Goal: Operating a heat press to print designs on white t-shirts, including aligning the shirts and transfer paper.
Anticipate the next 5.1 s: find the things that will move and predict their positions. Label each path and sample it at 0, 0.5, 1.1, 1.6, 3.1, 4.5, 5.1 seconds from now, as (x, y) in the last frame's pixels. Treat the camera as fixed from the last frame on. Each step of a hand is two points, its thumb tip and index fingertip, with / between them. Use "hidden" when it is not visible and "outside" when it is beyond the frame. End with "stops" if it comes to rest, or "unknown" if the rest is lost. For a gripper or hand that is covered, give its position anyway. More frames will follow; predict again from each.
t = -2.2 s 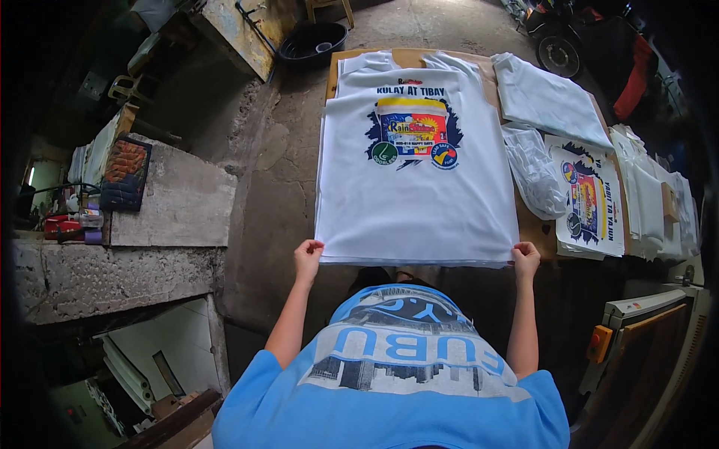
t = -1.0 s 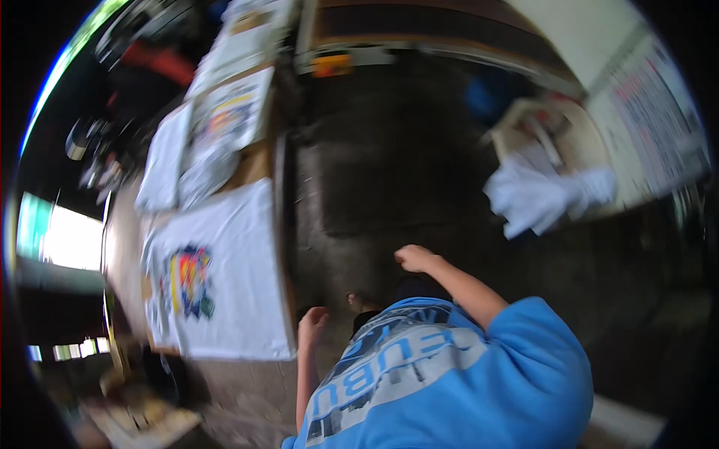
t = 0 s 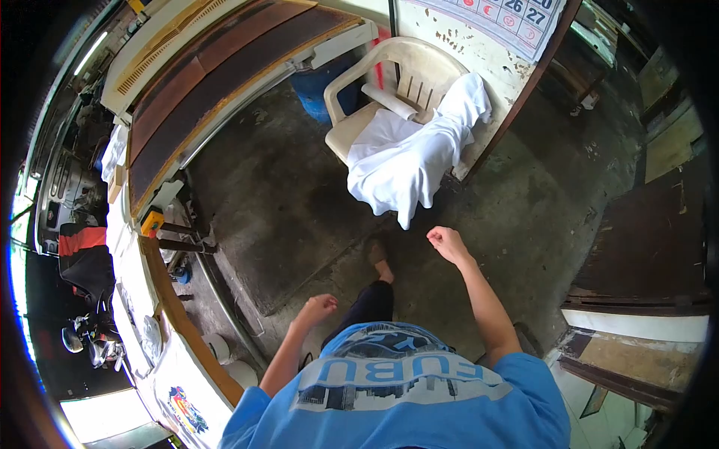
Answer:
plain white shirt panel: (410, 166) (410, 166) (410, 166) (425, 172) (407, 199) (301, 354) (179, 280)
plain white shirt panel: hidden hidden hidden hidden (415, 159) (373, 134) (279, 64)
left hand: (335, 307)/(336, 301) (367, 196)/(369, 194) (357, 226)/(355, 223) (411, 190)/(409, 186) (404, 149)/(407, 151) (235, 424)/(232, 420) (117, 293)/(116, 295)
right hand: (431, 238)/(430, 237) (456, 179)/(455, 173) (463, 148)/(470, 139) (467, 145)/(470, 146) (412, 146)/(412, 138) (378, 18)/(370, 22) (175, 131)/(164, 127)

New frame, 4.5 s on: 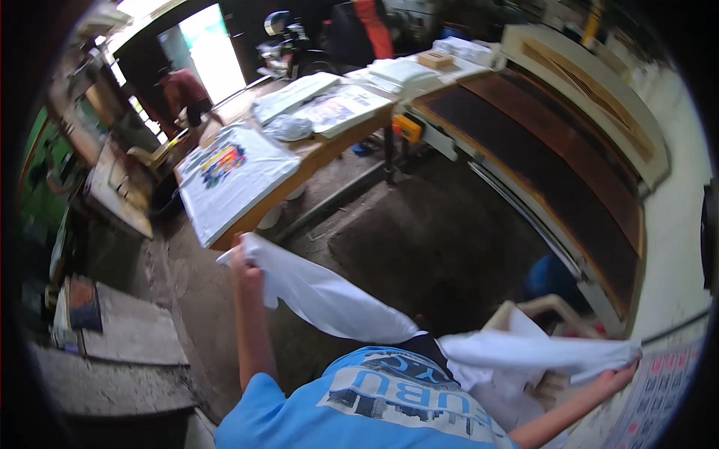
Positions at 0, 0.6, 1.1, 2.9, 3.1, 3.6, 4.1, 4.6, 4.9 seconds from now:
plain white shirt panel: (320, 297) (395, 157) (435, 147) (500, 111) (511, 101) (506, 65) (527, 92) (539, 90) (529, 115)
plain white shirt panel: (534, 354) (598, 198) stops
left hand: (244, 237)/(248, 235) (378, 124)/(375, 121) (401, 87)/(402, 86) (451, 64)/(467, 70) (447, 46)/(456, 51) outside (484, 25)/(490, 22) (493, 49)/(494, 46) (484, 79)/(485, 77)
right hand: (638, 353)/(635, 343) (542, 170)/(542, 151) (481, 153)/(476, 146) (571, 98)/(570, 99) (590, 74)/(588, 76) (599, 70)/(601, 72) (593, 74)/(593, 76) (589, 103)/(587, 106) (576, 136)/(575, 139)

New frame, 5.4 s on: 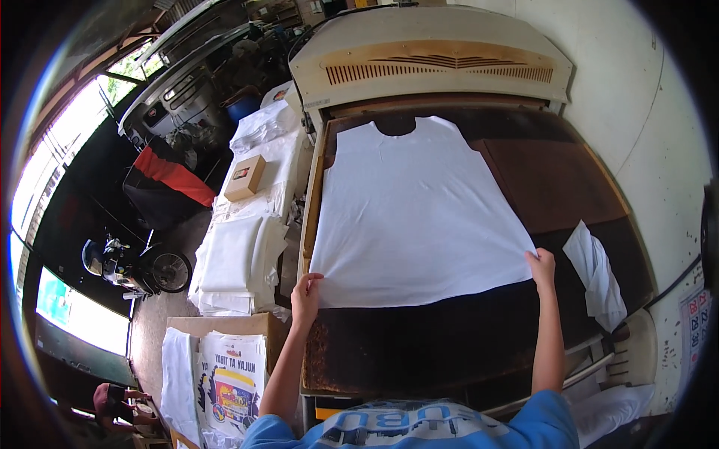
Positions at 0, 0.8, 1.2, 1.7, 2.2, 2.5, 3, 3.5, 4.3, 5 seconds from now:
plain white shirt panel: (410, 219) (425, 231) stops
plain white shirt panel: (595, 276) (595, 276) (595, 276) (595, 276) (600, 282) (613, 300) (634, 315) (603, 391) (598, 331) (615, 322)
left hand: (317, 282)/(320, 278) (317, 335)/(313, 325) (415, 360)/(419, 354) (522, 385)/(524, 381) (604, 318)/(604, 325) (615, 321)/(614, 325) (668, 298)/(667, 297) (660, 384)/(650, 365) (584, 399)/(581, 379) (670, 369)/(671, 320)
right hand: (527, 253)/(534, 262) (555, 301)/(557, 302) (582, 380)/(582, 379) (624, 341)/(623, 340) (613, 324)/(611, 321) (636, 325)/(630, 325) (651, 330)/(642, 327) (613, 396)/(584, 404) (672, 332)/(659, 310) unknown

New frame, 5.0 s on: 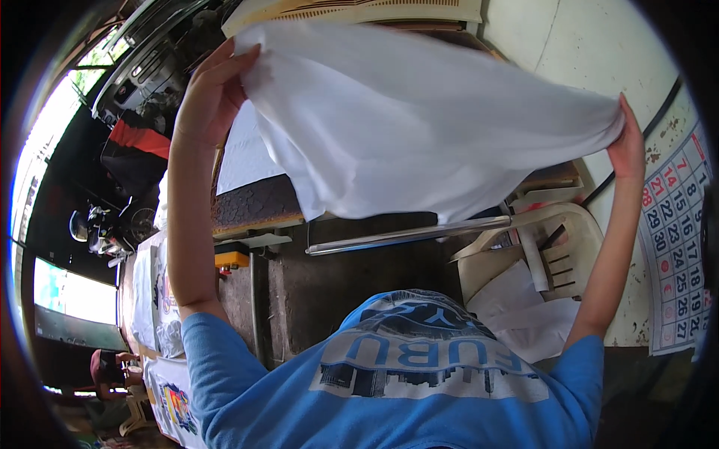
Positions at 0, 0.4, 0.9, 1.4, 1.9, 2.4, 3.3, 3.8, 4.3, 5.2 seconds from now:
plain white shirt panel: (410, 123) (446, 91) (470, 82) (444, 4) (449, 82) (446, 89) (447, 107) stops
printed transfer paper sheet: (172, 288) (172, 288) (172, 288) (172, 288) (172, 288) (172, 288) (172, 288) (172, 288) (172, 288) (181, 300)
left hand: (243, 44)/(258, 31) (224, 14)/outside outside outside (388, 78)/(381, 73) (400, 121)/(400, 118) (391, 162)/(388, 158) (293, 368)/(288, 361) (253, 392)/(248, 387) (197, 350)/(188, 344)
right hand: (622, 102)/(609, 91) (650, 91)/(636, 82) (599, 26)/(589, 25) (549, 4)/(544, 3) (521, 76)/(522, 80) (531, 119)/(535, 123) (544, 138)/(547, 136) (391, 210)/(387, 208) (283, 263)/(280, 263) (195, 237)/(194, 238)

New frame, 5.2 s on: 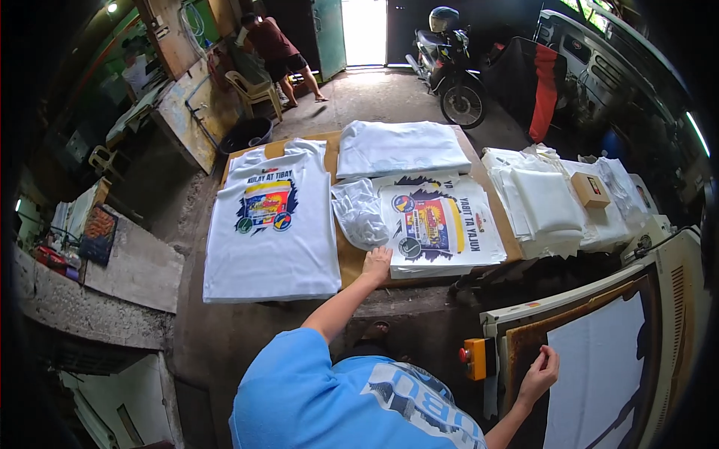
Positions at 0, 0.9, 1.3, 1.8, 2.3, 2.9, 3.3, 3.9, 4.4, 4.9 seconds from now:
printed transfer paper sheet: (440, 224) (440, 222) (456, 222) (491, 226) (471, 251) (606, 290) (649, 350) (641, 359) (626, 364) (627, 366)
left hand: (385, 266)/(391, 251) (395, 248)/(394, 247) (424, 227)/(427, 225) (415, 205)/(419, 208) (411, 203)/(413, 197) (581, 224)/(591, 194) (665, 293)/(672, 282) (620, 334)/(625, 326) (608, 338)/(610, 330) (609, 337)/(613, 331)
right hand: (547, 351)/(546, 348) (522, 306)/(519, 303) (497, 303)/(496, 300) (513, 278)/(503, 260) (514, 279)/(522, 273) (637, 381)/(648, 376) unknown

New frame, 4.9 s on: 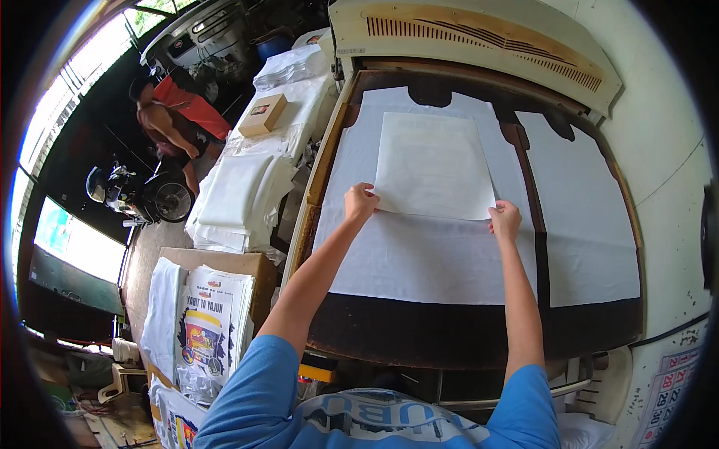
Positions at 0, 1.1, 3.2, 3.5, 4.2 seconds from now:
printed transfer paper sheet: (211, 328) (214, 342) (521, 348) (554, 318) (601, 162)
left hand: (376, 198)/(372, 187) (231, 367)/(224, 362) outside (529, 365)/(523, 354) (599, 227)/(599, 215)
right hand: (493, 209)/(495, 204) (516, 306)/(519, 302) (528, 433)/(505, 419) (600, 398)/(609, 367) (644, 220)/(645, 210)

